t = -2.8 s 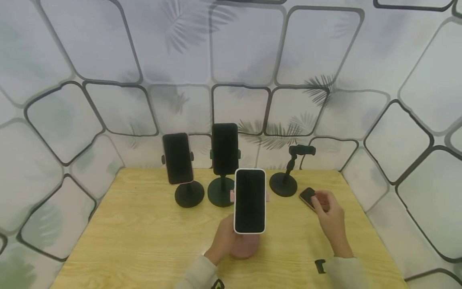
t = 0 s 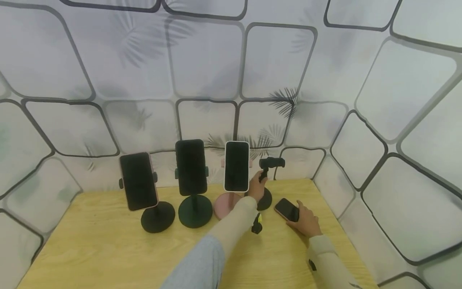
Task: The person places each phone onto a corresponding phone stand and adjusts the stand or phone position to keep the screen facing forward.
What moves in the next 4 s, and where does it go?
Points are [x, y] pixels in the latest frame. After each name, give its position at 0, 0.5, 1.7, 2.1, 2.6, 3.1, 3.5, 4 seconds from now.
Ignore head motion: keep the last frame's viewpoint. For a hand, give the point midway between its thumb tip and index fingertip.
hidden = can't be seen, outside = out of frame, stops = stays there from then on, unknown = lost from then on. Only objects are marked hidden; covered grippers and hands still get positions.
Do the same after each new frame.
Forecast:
black phone stand with clamp: [263, 182] [265, 188] [250, 240] [240, 248] [228, 251] [226, 251] [226, 250] [222, 248]
pink-cased phone: [292, 214] [296, 218] [288, 248] [285, 247] [283, 248] [283, 245] [282, 240] [264, 239]
left hand: [265, 173] [269, 180] [257, 231] [246, 238] [233, 240] [231, 241] [231, 241] [227, 236]
right hand: [291, 211] [296, 215] [287, 243] [283, 244] [281, 244] [279, 239] [279, 228] [263, 225]

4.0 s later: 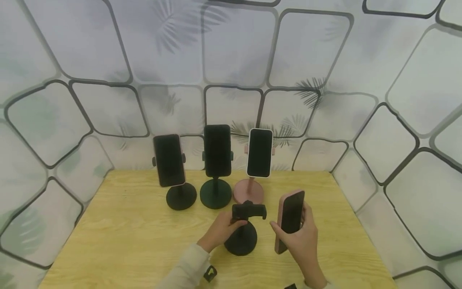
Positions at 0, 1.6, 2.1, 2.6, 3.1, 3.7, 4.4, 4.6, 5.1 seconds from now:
black phone stand with clamp: [243, 229] hidden [230, 240] [230, 239] [231, 240] [233, 240] [230, 240] [230, 240] [233, 234]
pink-cased phone: [290, 221] [249, 220] [248, 219] [250, 219] [251, 218] [250, 214] [247, 216] [247, 216] [254, 213]
right hand: [284, 210] [244, 208] [244, 208] [245, 207] [246, 205] [245, 202] [243, 204] [243, 203] [249, 200]

